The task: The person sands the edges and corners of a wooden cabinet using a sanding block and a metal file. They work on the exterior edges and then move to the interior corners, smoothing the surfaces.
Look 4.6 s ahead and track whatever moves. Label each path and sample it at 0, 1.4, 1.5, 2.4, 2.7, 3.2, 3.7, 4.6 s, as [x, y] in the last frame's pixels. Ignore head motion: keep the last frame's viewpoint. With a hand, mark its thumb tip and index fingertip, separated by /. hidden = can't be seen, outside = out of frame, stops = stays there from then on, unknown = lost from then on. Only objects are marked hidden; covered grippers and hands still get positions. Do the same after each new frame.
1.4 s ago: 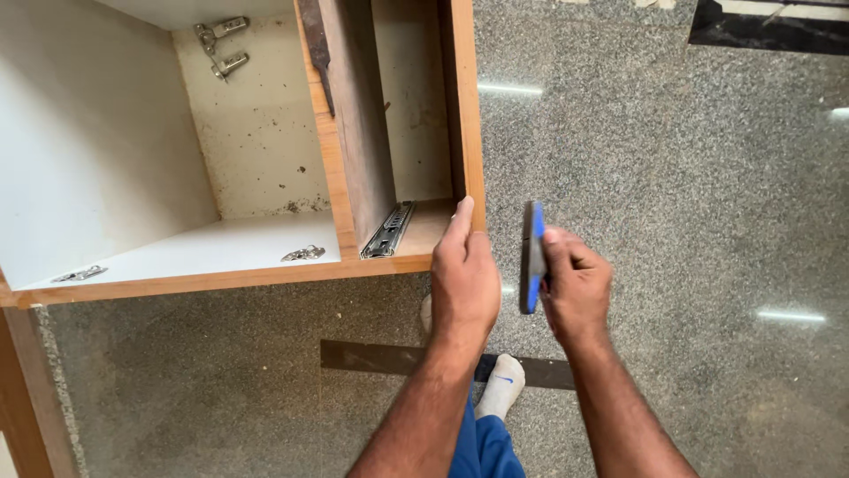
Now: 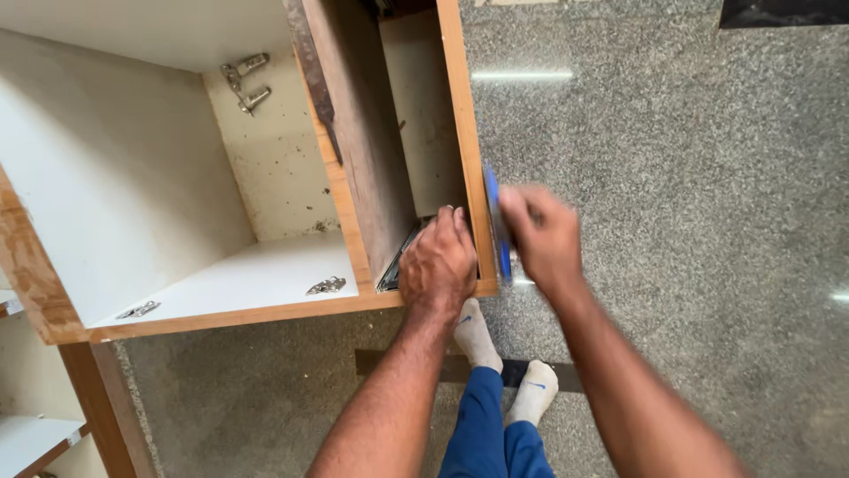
blue sanding block with red handle: [497, 226] [513, 295] [509, 290] [485, 83] [506, 210] [513, 198] [514, 200] outside
left hand: [457, 219]/[451, 225] [451, 186]/[440, 172] [446, 184]/[432, 180] [472, 235]/[464, 239] [471, 237]/[469, 247] [477, 233]/[474, 241] [473, 166]/[467, 161] outside
right hand: [502, 200]/[500, 201] [525, 284]/[517, 266] [515, 274]/[515, 247] [494, 65]/[490, 73] [507, 197]/[502, 190] [511, 169]/[504, 169] [515, 159]/[511, 155] outside

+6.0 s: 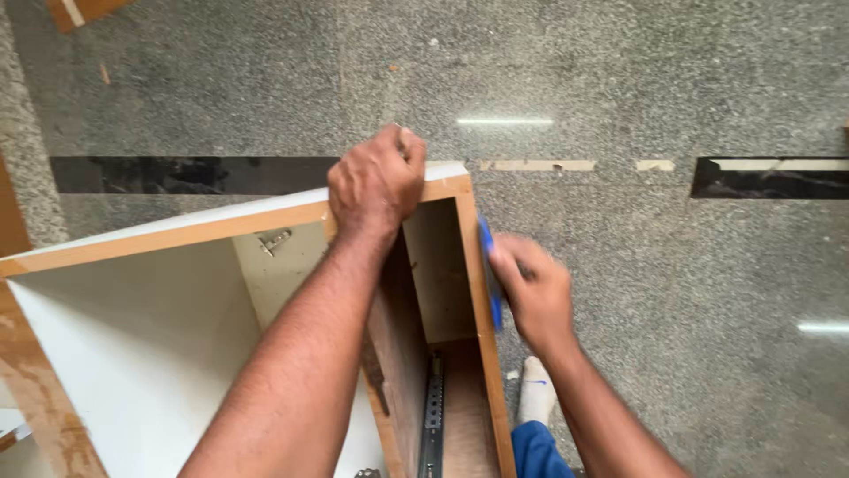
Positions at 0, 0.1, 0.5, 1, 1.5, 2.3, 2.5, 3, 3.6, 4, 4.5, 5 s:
blue sanding block with red handle: [491, 274] [498, 270] [491, 263] [544, 284] [580, 402] [548, 443] outside [500, 431] [509, 467] [506, 456] [510, 448] [516, 417]
left hand: [406, 122]/[399, 150] [407, 125]/[399, 147] [406, 125]/[400, 153] [414, 110]/[403, 130] [485, 246]/[474, 214] [508, 459]/[508, 447] [459, 416]/[454, 378] [472, 425]/[468, 420] [476, 417]/[471, 408] [475, 417]/[472, 410] [477, 411]/[474, 407] [486, 418]/[481, 416]
right hand: [484, 223]/[486, 210] [487, 223]/[485, 211] [485, 225]/[482, 219] [563, 261]/[547, 279] [595, 380]/[578, 392] [559, 427]/[548, 413] [533, 462]/[525, 444] [508, 417]/[502, 403] [507, 435]/[507, 417] [505, 427]/[506, 406] [505, 421]/[504, 403] [519, 405]/[517, 390]

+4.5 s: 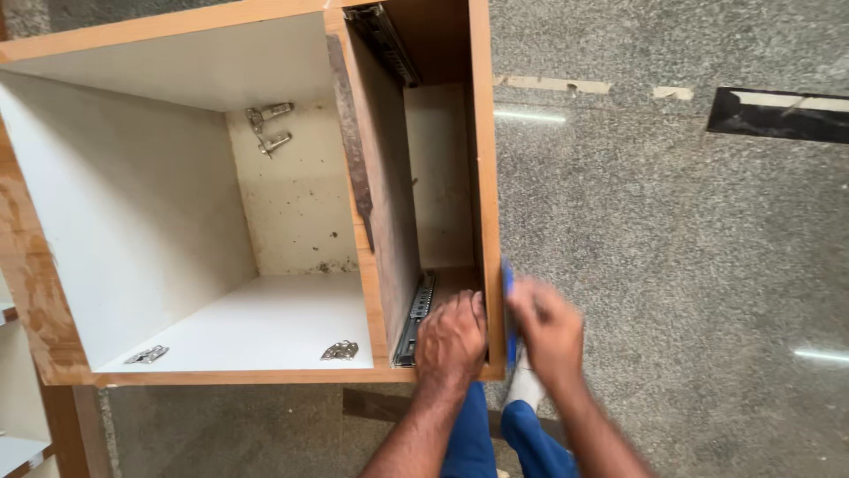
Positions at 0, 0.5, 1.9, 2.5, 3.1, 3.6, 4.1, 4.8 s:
blue sanding block with red handle: [509, 313] [514, 297] [507, 270] [591, 295] [596, 387] [519, 368] [465, 338] [387, 287]
flat metal file: [352, 143] [352, 143] [352, 143] [352, 143] [352, 143] [352, 143] [352, 143] [302, 131]
left hand: [473, 286]/[468, 291] [484, 292]/[476, 298] [480, 302]/[473, 311] [519, 265]/[485, 221] [529, 328]/[483, 295] [396, 310]/[353, 290] [389, 297]/[386, 301] [354, 183]/[341, 174]
right hand: [507, 283]/[506, 272] [517, 286]/[514, 277] [516, 259]/[515, 251] [609, 271]/[593, 295] [614, 355]/[598, 367] [565, 338]/[550, 348] [533, 313]/[518, 324] [471, 267]/[467, 256]

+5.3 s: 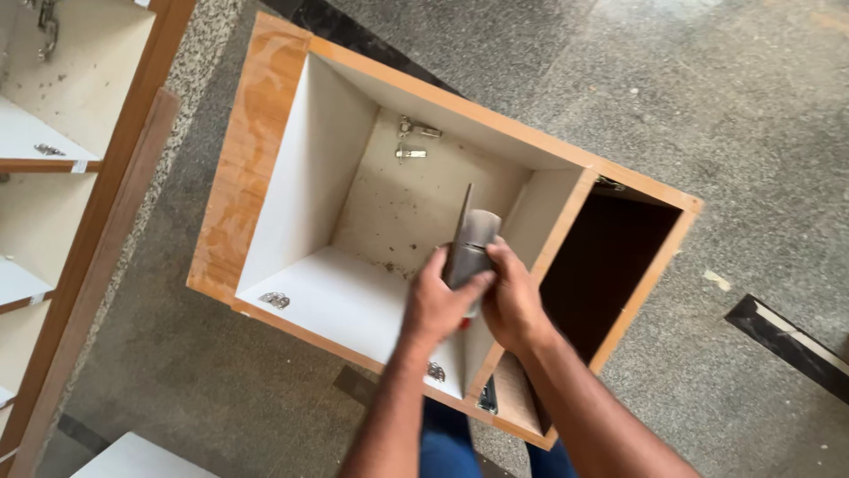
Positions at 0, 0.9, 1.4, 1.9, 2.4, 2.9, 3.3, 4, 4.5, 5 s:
blue sanding block with red handle: [474, 255] [258, 153] [260, 179] stops
flat metal file: [459, 234] [244, 132] [338, 160] [550, 260] [547, 264] [539, 281] [547, 262] [545, 277] [540, 322] [524, 323]
left hand: [493, 276]/[467, 254] [272, 172]/[242, 165] [347, 206]/[341, 204] [546, 290]/[540, 266] [544, 288]/[537, 267] [529, 312]/[526, 289] [546, 286]/[548, 275] [535, 300]/[537, 288] [533, 361]/[532, 335] [523, 339]/[521, 311]
right hand: [495, 247]/[476, 229] [532, 278]/[529, 251] [539, 288]/[530, 268] [598, 246]/[555, 240] [530, 248]/[546, 232] [575, 267]/[581, 238] [581, 261]/[570, 224] [577, 263]/[552, 232] [587, 305]/[565, 268] [526, 298]/[534, 298]

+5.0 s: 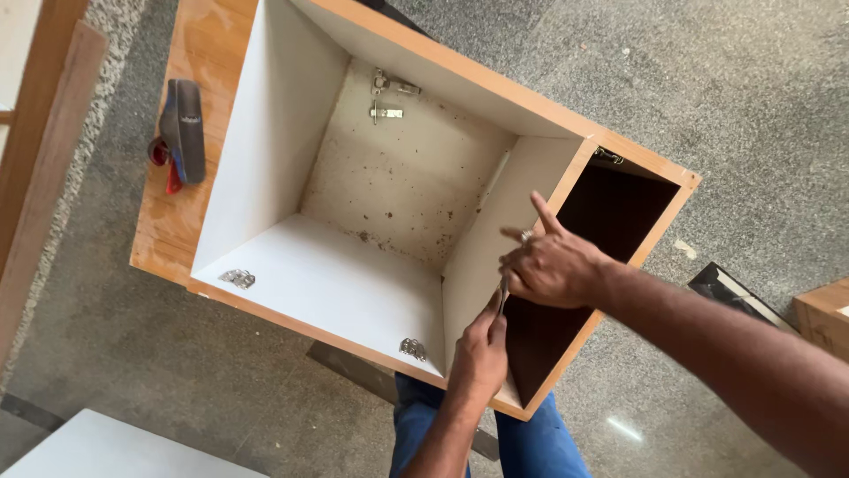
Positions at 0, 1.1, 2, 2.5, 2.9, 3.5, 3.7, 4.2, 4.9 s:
flat metal file: [503, 295] [495, 317] [483, 309] [482, 311] [474, 321] [462, 342] [467, 349] [451, 365] [461, 348]
left hand: [499, 311]/[496, 282] [496, 340]/[493, 310] [485, 328]/[482, 301] [479, 340]/[480, 315] [471, 359]/[468, 330] [462, 384]/[459, 356] [463, 378]/[464, 349] [450, 377]/[447, 349] [463, 373]/[458, 348]
right hand: [505, 269]/[510, 268] [494, 292]/[522, 296] [477, 287]/[492, 279] [478, 298]/[492, 294] [472, 325]/[480, 314] [459, 343]/[462, 321] [463, 340]/[471, 327] [443, 348]/[448, 330] [444, 330]/[454, 313]

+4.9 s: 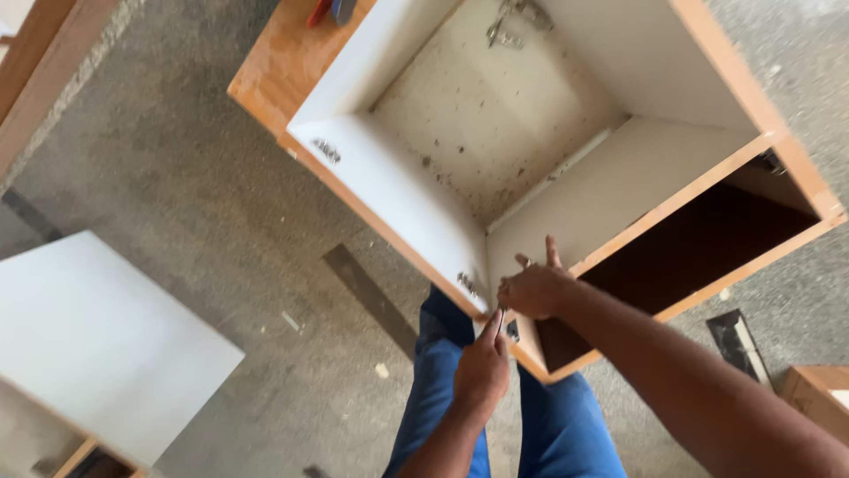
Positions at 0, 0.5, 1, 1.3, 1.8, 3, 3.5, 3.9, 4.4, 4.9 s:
flat metal file: [501, 316] [442, 283] [472, 292] [487, 359] [483, 339] [631, 245] [616, 232] [641, 248] [645, 235] [660, 212]
left hand: [497, 341]/[493, 318] [446, 309]/[437, 289] [465, 328]/[459, 308] [492, 386]/[484, 353] [486, 354]/[483, 335] [600, 253]/[584, 225] [606, 240]/[592, 236] [618, 240]/[610, 236] [624, 239]/[614, 232] [634, 228]/[625, 242]
right hand: [497, 293]/[502, 282] [524, 338]/[512, 326] [495, 333]/[494, 328] [497, 345]/[487, 338] [492, 335]/[483, 320] [710, 282]/[670, 239] [677, 239]/[639, 236] [695, 262]/[669, 253] [691, 236]/[675, 232] [707, 215]/[697, 222]

